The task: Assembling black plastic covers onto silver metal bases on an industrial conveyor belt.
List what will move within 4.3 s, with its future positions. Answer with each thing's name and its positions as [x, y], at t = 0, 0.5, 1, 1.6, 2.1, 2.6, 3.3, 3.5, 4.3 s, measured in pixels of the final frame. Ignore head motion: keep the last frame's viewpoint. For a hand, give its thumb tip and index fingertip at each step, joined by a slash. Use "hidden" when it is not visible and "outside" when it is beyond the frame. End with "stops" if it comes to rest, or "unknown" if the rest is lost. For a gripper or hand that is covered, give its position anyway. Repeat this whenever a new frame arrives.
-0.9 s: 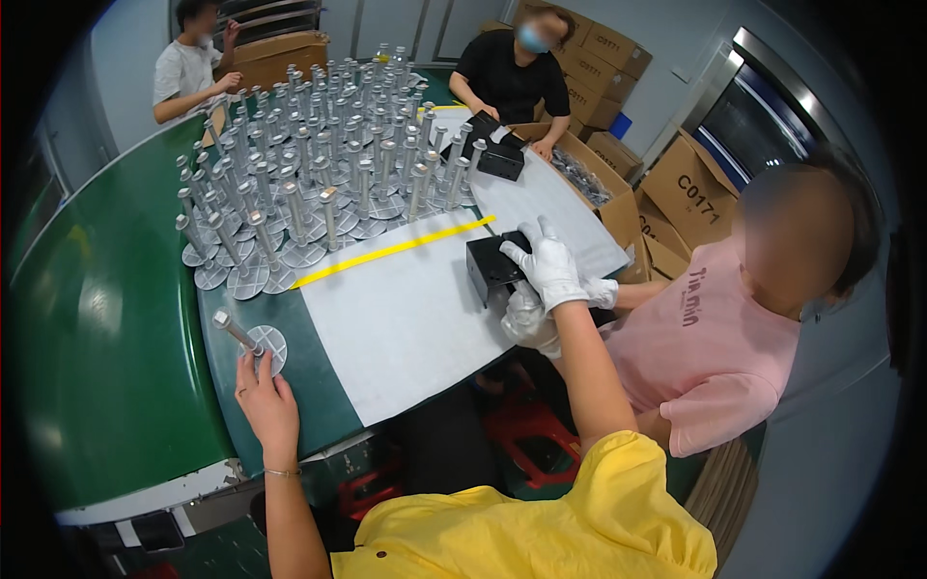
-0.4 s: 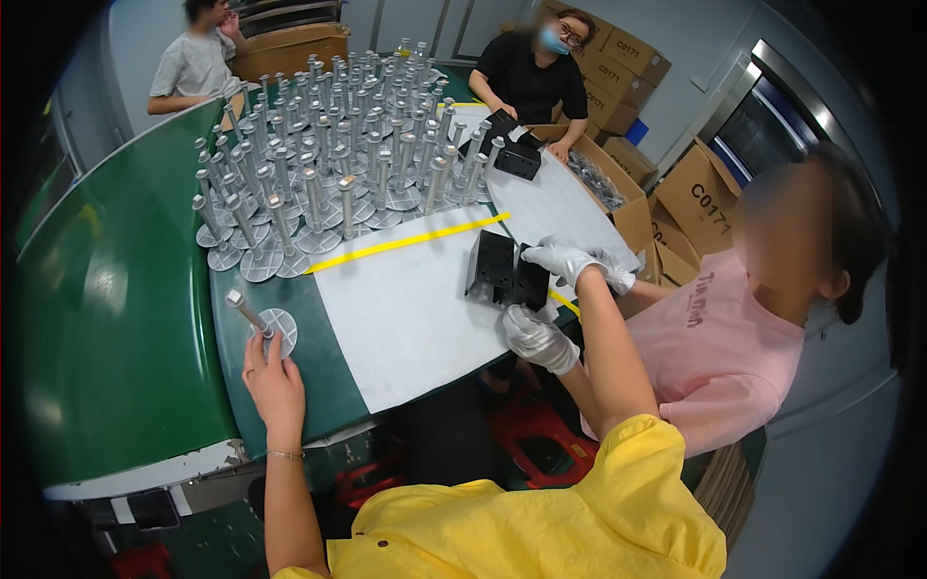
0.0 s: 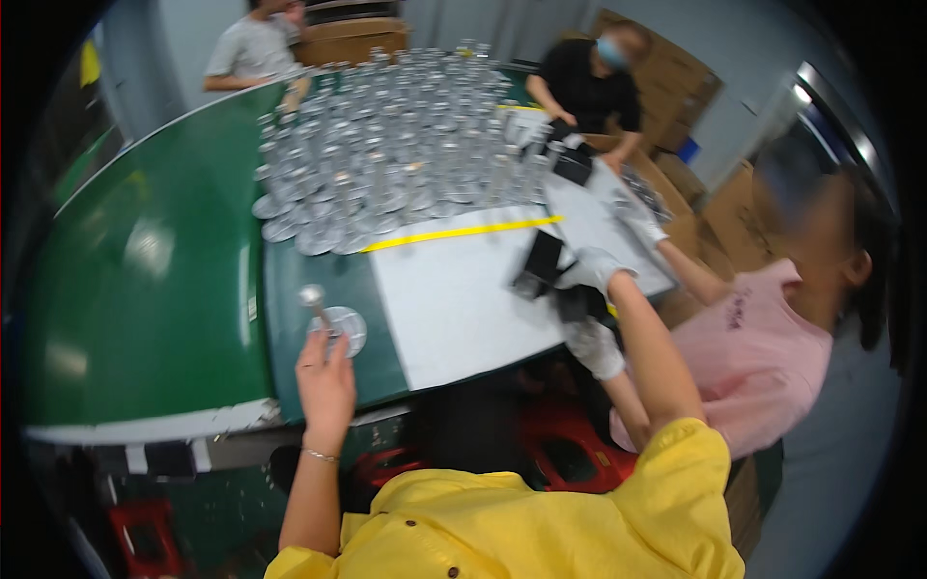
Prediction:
silver stand with round base: [333, 326] [344, 337] [316, 350] [128, 373] stops
black plastic cover: [539, 265] [276, 283] [290, 316] [165, 326] stops
silver stand with round base: [311, 226] [311, 226] [311, 226] [311, 226] [311, 253] [301, 305] stops
black plastic cover: [577, 303] [577, 303] [577, 303] [512, 272] [460, 360] [436, 413] [398, 369] [418, 388] [407, 399]
left hand: [344, 363]/[342, 336] [377, 387]/[351, 349] [344, 366]/[322, 353] [249, 352]/[229, 341] [337, 308]/[323, 280] [333, 362]/[321, 329] stops
right hand: [564, 287]/[572, 270] [340, 303]/[322, 241] [358, 302]/[360, 257] [512, 245]/[524, 234] [449, 328]/[410, 324] [429, 353]/[390, 358] [449, 328]/[400, 324] [441, 347]/[402, 347] [462, 360]/[412, 357]

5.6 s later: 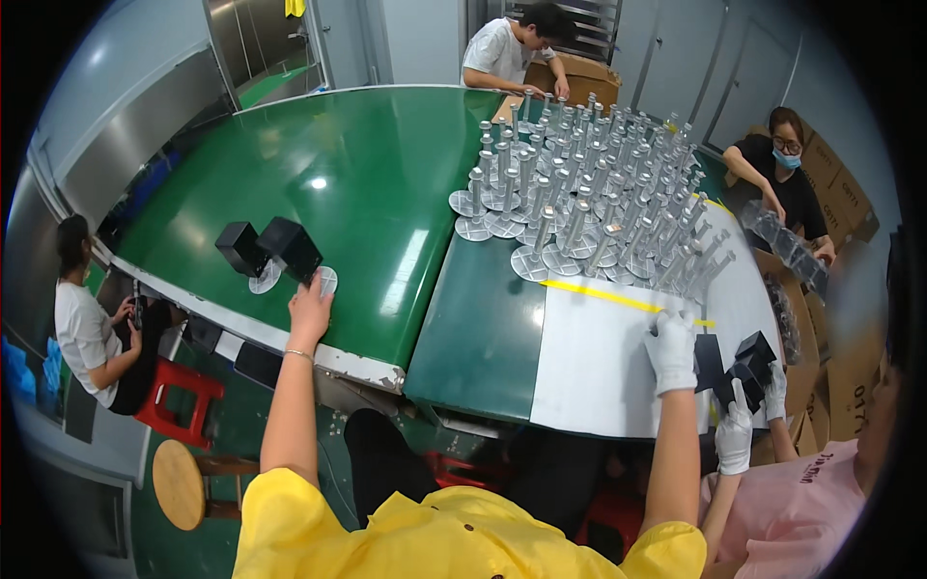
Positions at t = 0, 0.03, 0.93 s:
black plastic cover: [291, 248] [289, 250] [308, 239]
silver stand with round base: [536, 249] [536, 249] [499, 328]
black plastic cover: [660, 342] [656, 342] [574, 290]
left hand: [330, 295]/[320, 272] [333, 298]/[321, 275] [493, 383]/[497, 350]
right hand: [648, 336]/[655, 328] [645, 329]/[654, 321] [569, 300]/[593, 257]

